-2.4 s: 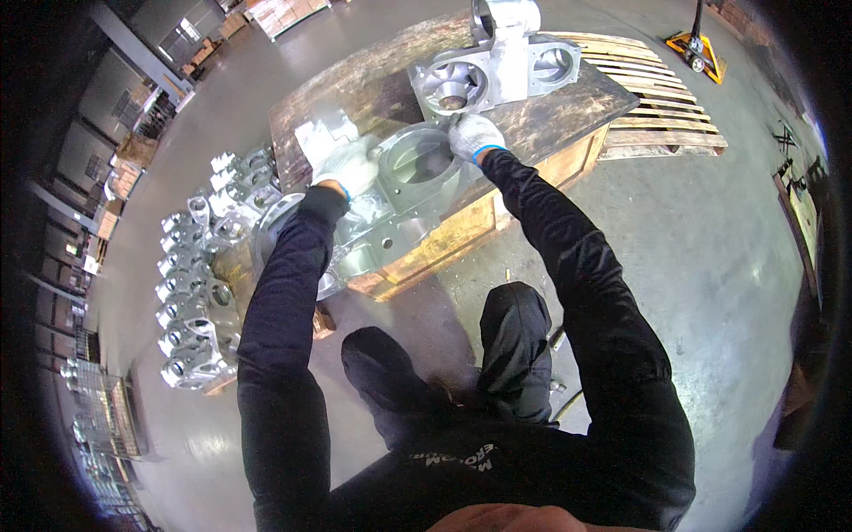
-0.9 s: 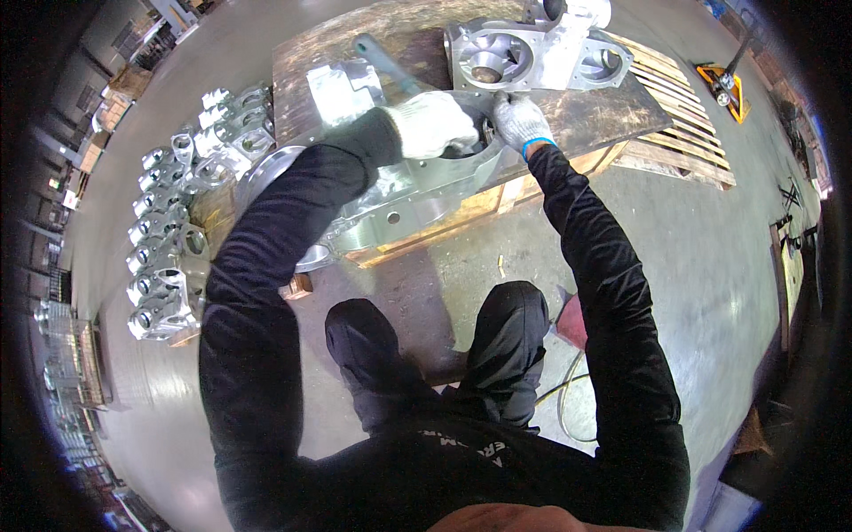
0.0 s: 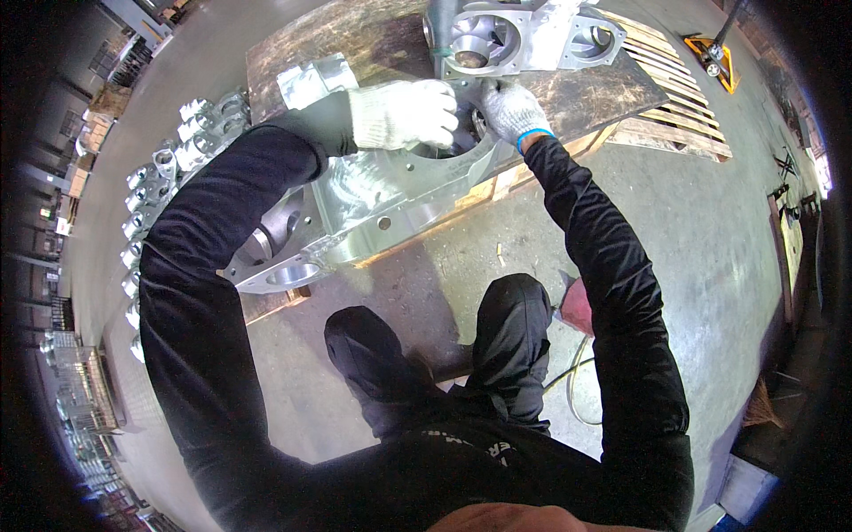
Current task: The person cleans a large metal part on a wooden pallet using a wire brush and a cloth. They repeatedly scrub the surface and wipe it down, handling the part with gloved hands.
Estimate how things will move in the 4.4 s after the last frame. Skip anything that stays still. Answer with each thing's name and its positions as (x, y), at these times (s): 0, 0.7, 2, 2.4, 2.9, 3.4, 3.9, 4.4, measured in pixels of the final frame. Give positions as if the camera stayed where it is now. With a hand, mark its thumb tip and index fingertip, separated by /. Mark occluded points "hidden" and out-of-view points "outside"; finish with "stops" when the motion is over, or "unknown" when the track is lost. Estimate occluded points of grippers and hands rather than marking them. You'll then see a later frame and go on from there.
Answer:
large aluminium casting: (366, 186) (365, 185) (378, 186) (347, 183) (339, 194) (332, 225) (347, 229) (312, 209)
green-handled metal file: (441, 56) (428, 65) (415, 97) (439, 261) (404, 236) (423, 245) (412, 231) (350, 228)
left hand: (420, 142)/(436, 139) (436, 132)/(448, 134) (381, 97)/(370, 70) (290, 189)/(283, 171) (296, 179)/(286, 167) (297, 186)/(280, 169) (288, 186)/(268, 165) (263, 177)/(240, 153)
right hand: (483, 89)/(488, 95) (485, 91)/(489, 87) (416, 162)/(436, 103) (469, 303)/(470, 276) (439, 269)/(424, 248) (456, 268)/(444, 242) (442, 263)/(429, 238) (362, 254)/(352, 244)

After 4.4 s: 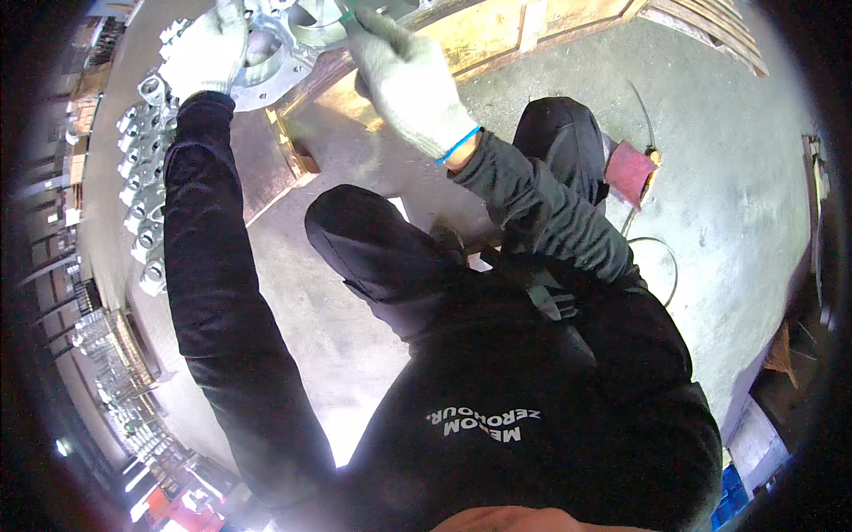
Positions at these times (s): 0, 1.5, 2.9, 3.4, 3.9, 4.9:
large aluminium casting: (300, 29) (319, 53) (322, 34) (329, 24) (331, 12) outside
green-handled metal file: (343, 13) hidden outside outside outside outside
left hand: (238, 7)/(213, 2) (239, 13)/(223, 18) (252, 31)/(242, 21) (254, 16)/(244, 6) (272, 2)/outside outside
right hand: (361, 38)/(348, 39) (411, 1)/outside (524, 32)/(514, 9) (526, 33)/(522, 14) outside outside

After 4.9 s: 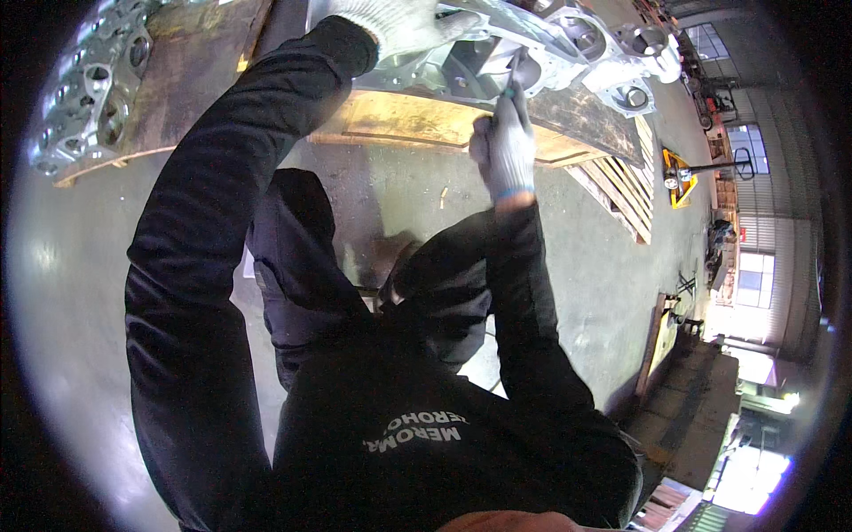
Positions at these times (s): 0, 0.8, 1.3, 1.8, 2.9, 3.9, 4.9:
green-handled metal file: (511, 77) (509, 85) (506, 80) (507, 93) (508, 79) (522, 87) (516, 94)
left hand: (457, 20)/outside (443, 32)/(445, 5) (458, 28)/outside (445, 29)/(427, 0) (437, 38)/(434, 1) (531, 126)/(496, 123) (537, 130)/(499, 132)
right hand: (505, 97)/(507, 77) (501, 103)/(509, 83) (500, 109)/(497, 93) (510, 104)/(502, 89) (501, 111)/(493, 99) (530, 126)/(518, 116) (534, 132)/(504, 122)

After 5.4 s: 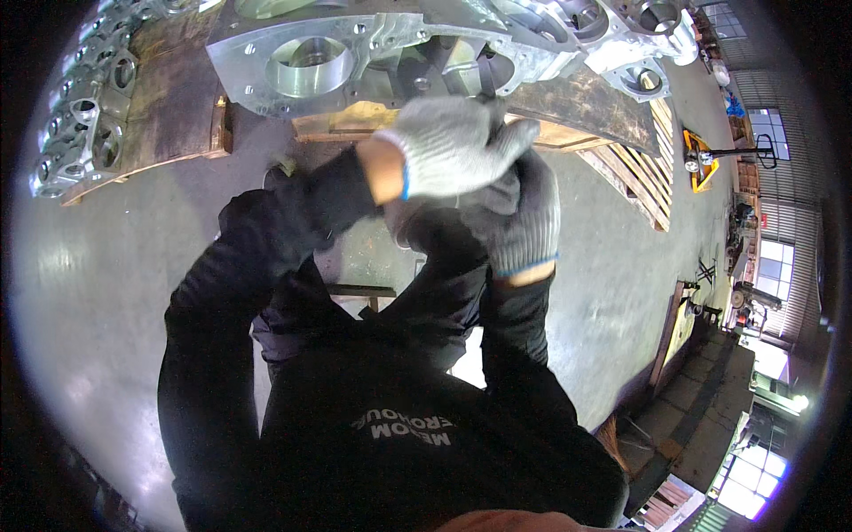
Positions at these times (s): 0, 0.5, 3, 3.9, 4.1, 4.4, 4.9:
large aluminium casting: (406, 47) (406, 47) (422, 65) (402, 36) (369, 24) (354, 17) (363, 13)
green-handled metal file: (493, 93) (489, 70) (498, 88) (386, 119) (347, 123) (371, 69) (377, 46)
left hand: (522, 126)/(496, 118) (515, 106)/(494, 120) (355, 89)/(355, 26) (327, 23)/outside (301, 11)/outside outside outside
right hand: (506, 120)/(492, 116) (485, 122)/(471, 119) (513, 112)/(505, 107) (389, 202)/(397, 160) (362, 177)/(340, 145) (368, 96)/(350, 103) (367, 85)/(360, 96)

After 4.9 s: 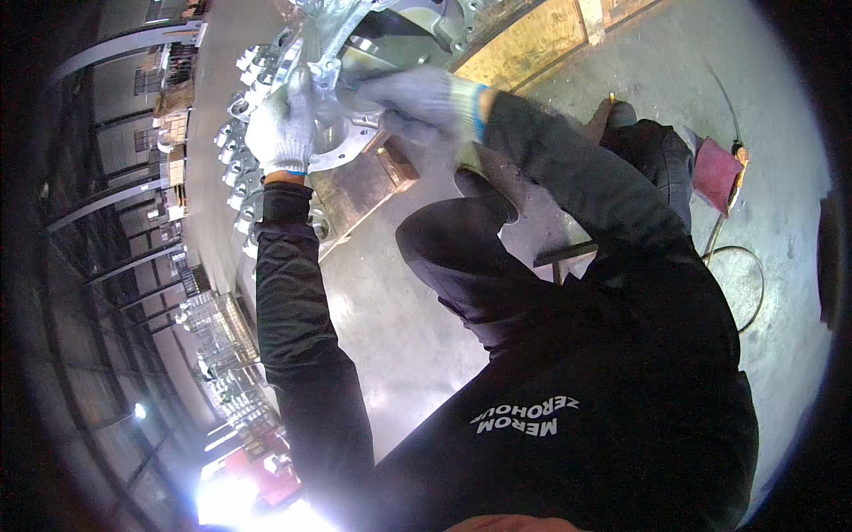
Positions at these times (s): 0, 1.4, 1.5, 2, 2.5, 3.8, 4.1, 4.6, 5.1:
large aluminium casting: (359, 47) (375, 57) (382, 58) (384, 55) (387, 61) (373, 57) (383, 55) (340, 99) (351, 75)
green-handled metal file: (349, 82) (393, 92) (402, 98) (398, 89) (418, 81) (417, 76) (409, 82) (349, 79) (369, 115)
left hand: (302, 72)/(292, 88) (335, 75)/(321, 60) (331, 72)/(315, 66) (328, 84)/(310, 74) (335, 88)/(313, 66) (329, 77)/(319, 70) (334, 93)/(307, 63) (302, 67)/(298, 93) (292, 68)/(286, 93)
right hand: (374, 108)/(382, 116) (442, 115)/(432, 96) (441, 112)/(429, 95) (440, 106)/(427, 91) (454, 91)/(447, 79) (434, 81)/(439, 74) (432, 89)/(452, 99) (396, 93)/(388, 99) (388, 148)/(374, 143)

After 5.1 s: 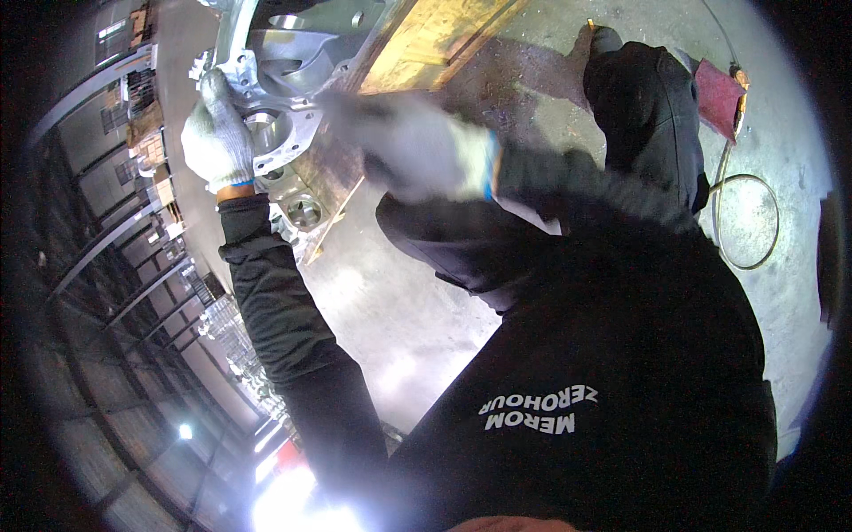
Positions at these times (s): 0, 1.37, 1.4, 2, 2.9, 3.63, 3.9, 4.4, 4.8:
large aluminium casting: (280, 60) (274, 52) (271, 53) (278, 41) stops
green-handled metal file: (304, 98) (303, 68) (296, 71) (285, 68) (290, 71) (329, 65) (333, 63) (340, 66) (305, 78)
left hand: (215, 73)/(224, 98) (212, 83)/(224, 102) (212, 82)/(224, 101) (197, 140)/(204, 125) (324, 84)/(347, 59) (358, 73)/(408, 75) (356, 67)/(417, 74) (363, 51)/(405, 54) (318, 60)/(394, 56)
right hand: (333, 129)/(319, 127) (319, 82)/(316, 78) (317, 79)/(311, 73) (297, 82)/(298, 79) (335, 98)/(334, 101) (380, 94)/(373, 88) (369, 80)/(352, 80) (365, 71)/(351, 77) (329, 79)/(313, 83)

